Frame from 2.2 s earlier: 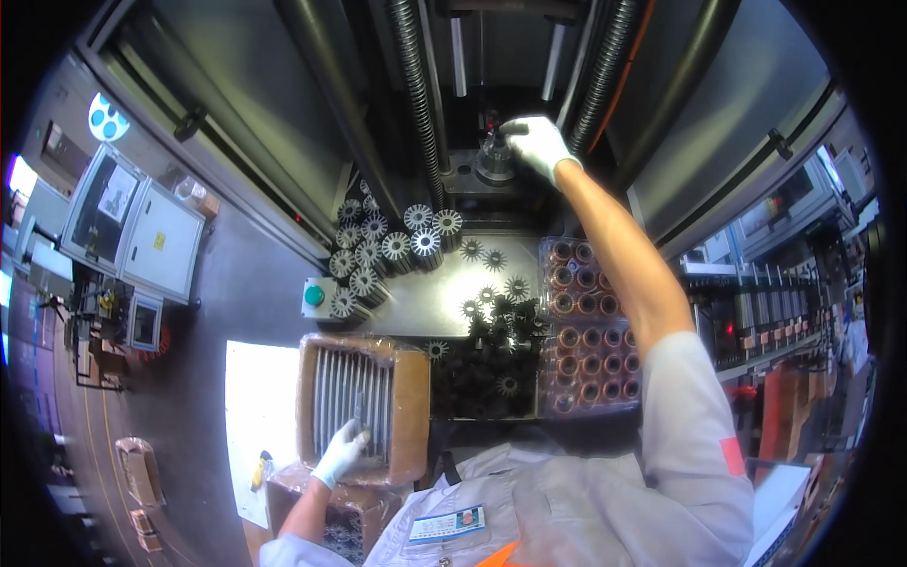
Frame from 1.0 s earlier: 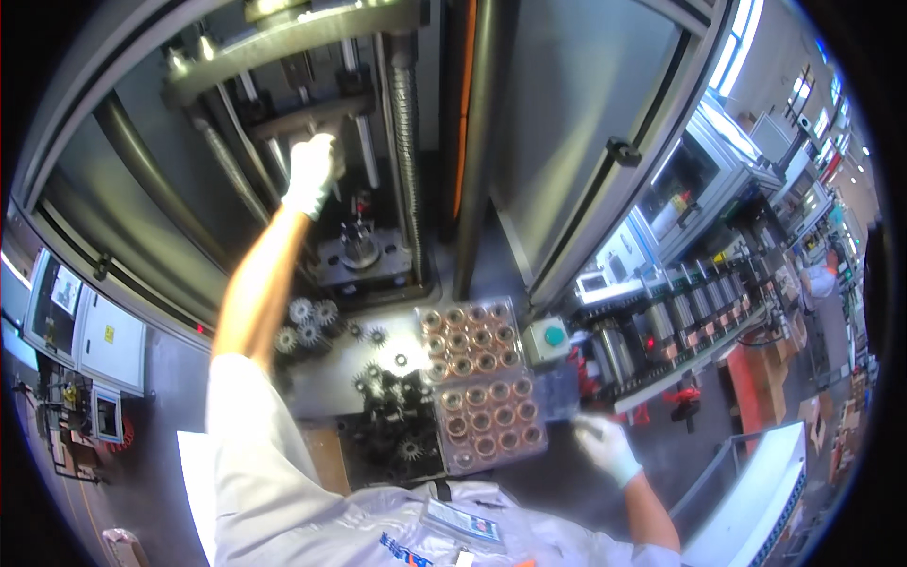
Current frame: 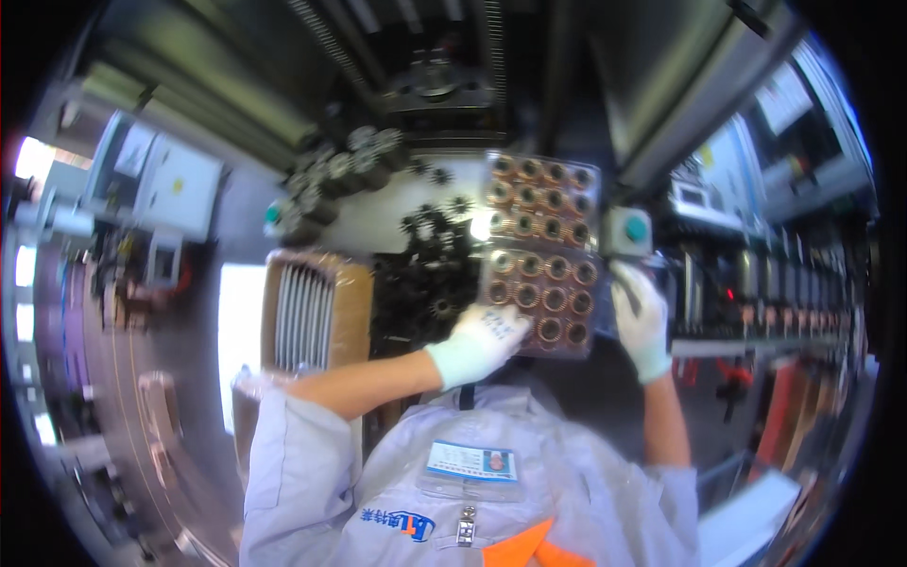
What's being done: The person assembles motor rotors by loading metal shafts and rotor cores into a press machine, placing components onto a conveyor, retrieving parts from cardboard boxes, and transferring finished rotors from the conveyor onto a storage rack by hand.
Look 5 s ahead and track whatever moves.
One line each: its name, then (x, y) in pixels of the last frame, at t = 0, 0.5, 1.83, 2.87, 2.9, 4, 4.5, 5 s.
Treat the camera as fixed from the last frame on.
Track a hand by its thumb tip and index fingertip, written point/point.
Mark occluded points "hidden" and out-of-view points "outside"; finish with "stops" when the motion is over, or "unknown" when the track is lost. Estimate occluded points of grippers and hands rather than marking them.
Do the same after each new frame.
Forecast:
copper commutator: hidden (491, 348) (295, 477) (280, 475) (277, 479) (257, 457) (379, 386) (389, 309)
pair of slotted rotor cores: hidden hidden (257, 433) (279, 319) (279, 319) hidden hidden hidden
pair of slotted rotor cores: hidden hidden hidden hidden hidden (235, 396) (347, 224) (342, 218)
left hand: (515, 349)/(518, 329) (512, 360)/(498, 347) (308, 481)/(302, 480) (294, 479)/(289, 479) (291, 481)/(287, 481) (268, 460)/(265, 452) (386, 392)/(379, 376) (392, 315)/(397, 306)
right hand: (619, 288)/(617, 267) (558, 291)/(545, 267) (276, 447)/(265, 439) (283, 323)/(266, 314) (275, 367)/(256, 364) (256, 412)/(246, 391) (352, 236)/(356, 221) (419, 147)/(431, 115)

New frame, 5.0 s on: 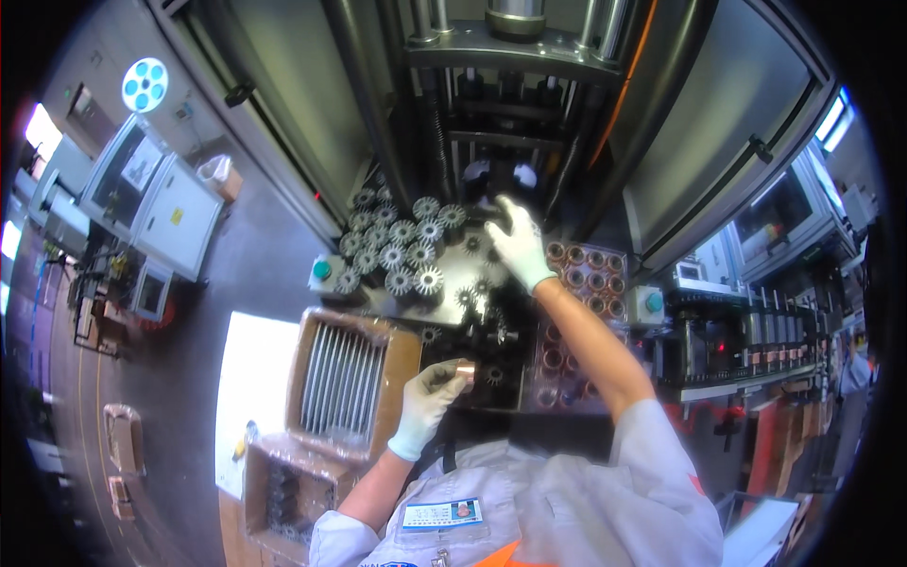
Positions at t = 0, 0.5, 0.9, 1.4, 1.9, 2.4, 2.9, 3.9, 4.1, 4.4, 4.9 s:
copper commutator: (465, 371) (431, 317) (481, 214) (489, 204) (495, 194) (500, 187) (500, 187) hidden hidden hidden hidden
assembled rotor with shaft: hidden (511, 170) (510, 231) (732, 331) (726, 331) (694, 342) (694, 342) hidden hidden hidden hidden
black star-shaped end cap: hidden hidden hidden hidden hidden hidden (482, 265) (506, 152) (510, 157) hidden hidden
slotted rotor core: hidden hidden hidden hidden hidden hidden (390, 286) (425, 251) (448, 218) (489, 142) (502, 129)
left hand: (464, 377)/(464, 370) (429, 325)/(432, 325) (482, 223)/(476, 217) (490, 186)/(489, 177) (472, 208)/(477, 183) (457, 210)/(455, 179) (410, 298)/(413, 273) (424, 273)/(409, 254) (447, 233)/(433, 215) (493, 157)/(484, 139) (505, 142)/(501, 131)
right hand: (489, 225)/(501, 198) (493, 173)/(520, 160) (493, 226)/(498, 224) (724, 329)/(742, 328) (717, 334)/(736, 318) (520, 314)/(517, 291) (482, 284)/(477, 277) (520, 147)/(519, 129) (522, 149)/(517, 133) (491, 259)/(492, 245) (493, 304)/(490, 297)

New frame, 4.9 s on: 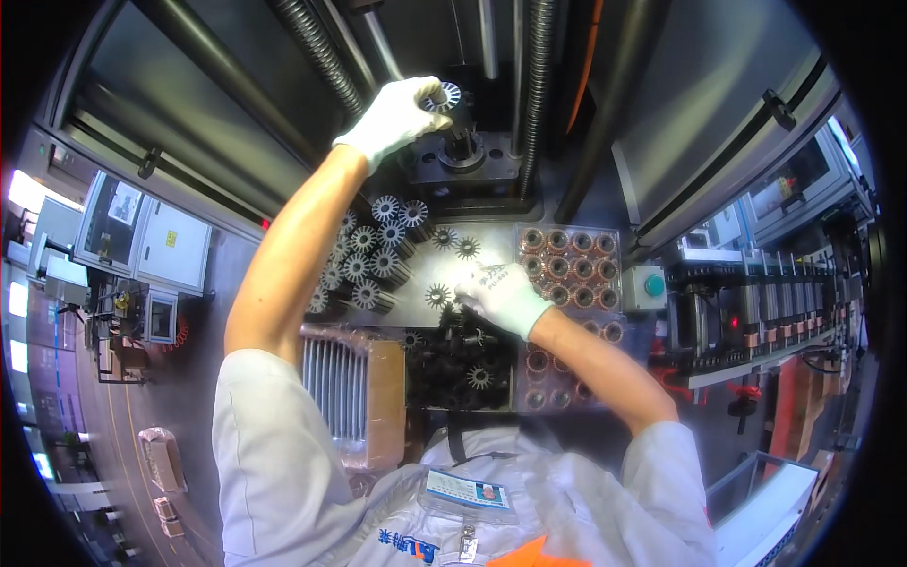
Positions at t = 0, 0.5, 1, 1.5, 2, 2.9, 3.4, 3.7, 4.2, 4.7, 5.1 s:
slotted rotor core: (448, 105) (451, 138) (459, 139) (459, 139) (459, 139) (459, 139) hidden hidden hidden hidden hidden
black star-shaped end cap: hidden (481, 297) (463, 211) (465, 113) (457, 130) (457, 130) hidden hidden hidden hidden hidden
steel shaft: hidden hidden hidden (351, 389) (385, 164) (455, 27) hidden hidden hidden hidden hidden
copper commutator: hidden hidden hidden hidden hidden hidden hidden (565, 370) (674, 346) (774, 314) (786, 327)
red air blow gun with coiled hose: hidden hidden hidden hidden hidden hidden hidden (738, 380) (765, 414) (823, 423) (827, 362)
left hand: (447, 123)/(441, 111) (449, 157)/(447, 135) (349, 361)/(342, 357) (357, 418)/(354, 412) (408, 200)/(405, 194) (496, 263)/(507, 228) (556, 394)/(573, 383) (557, 383)/(562, 373) (676, 353)/(668, 343) (775, 314)/(769, 313) (791, 329)/(780, 328)
right hand: (468, 301)/(464, 293) (494, 308)/(485, 292) (468, 215)/(461, 194) (475, 116)/(466, 102) (487, 153)/(479, 120) (673, 279)/(670, 257) (724, 388)/(737, 377) (730, 388)/(739, 368) (759, 420)/(767, 414) (822, 417)/(820, 422) (824, 366)/(822, 366)

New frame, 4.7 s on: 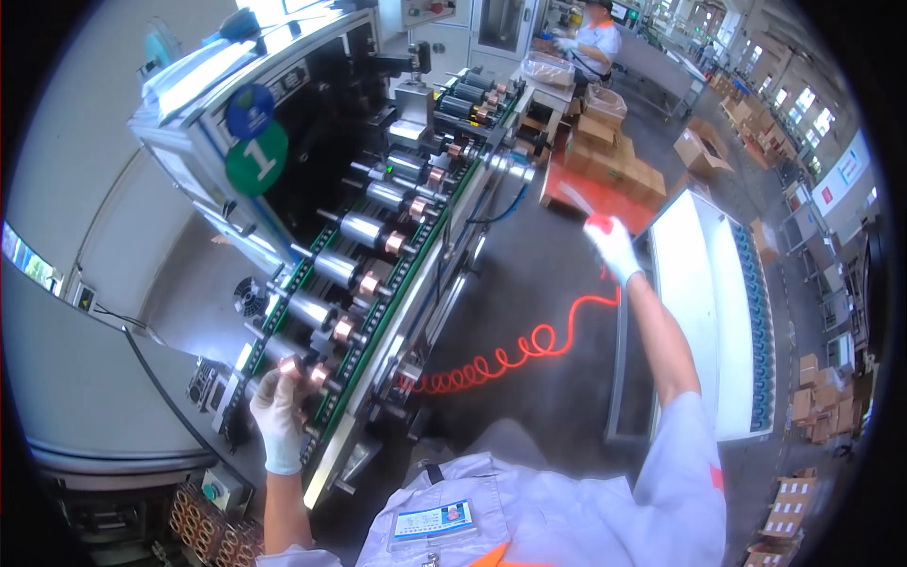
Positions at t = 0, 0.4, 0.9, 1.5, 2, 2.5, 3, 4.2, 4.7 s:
copper commutator: (291, 369) (323, 347) (370, 352) (369, 559) outside outside outside outside hidden
red air blow gun with coiled hose: (598, 224) (524, 176) (538, 140) (540, 284) (389, 400) hidden hidden hidden hidden
assembled rotor with shaft: hidden hidden hidden hidden hidden hidden hidden (132, 529) (245, 453)
left hand: (283, 376)/(289, 373) (317, 351)/(322, 355) (370, 355)/(372, 367) outside/(366, 553) outside outside outside outside (149, 500)/(146, 494)
right hand: (585, 227)/(593, 227) (522, 187)/(525, 186) (534, 148)/(537, 145) (534, 301)/(535, 285) (392, 413)/(385, 395) (263, 522)/(252, 505) (168, 545)/(153, 518) (129, 524)/(136, 521) (249, 457)/(253, 430)

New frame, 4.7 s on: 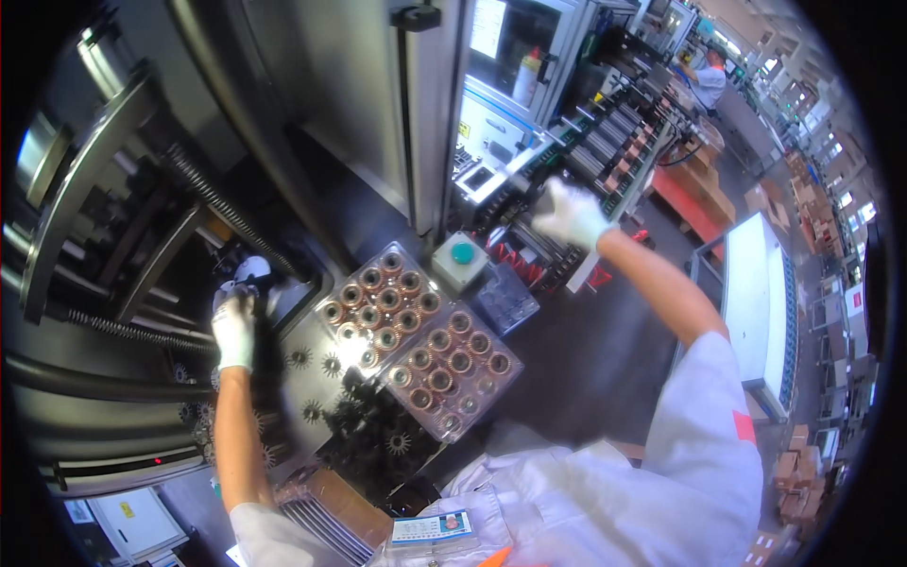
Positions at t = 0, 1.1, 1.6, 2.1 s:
assembled rotor with shaft: (554, 207) (527, 251) stops
left hand: (248, 297)/(243, 290) (239, 378)/(213, 354) (279, 483)/(259, 468) (283, 467)/(267, 452)
right hand: (538, 220)/(552, 197) (331, 390)/(315, 383) (314, 381)/(310, 369) (302, 351)/(283, 343)

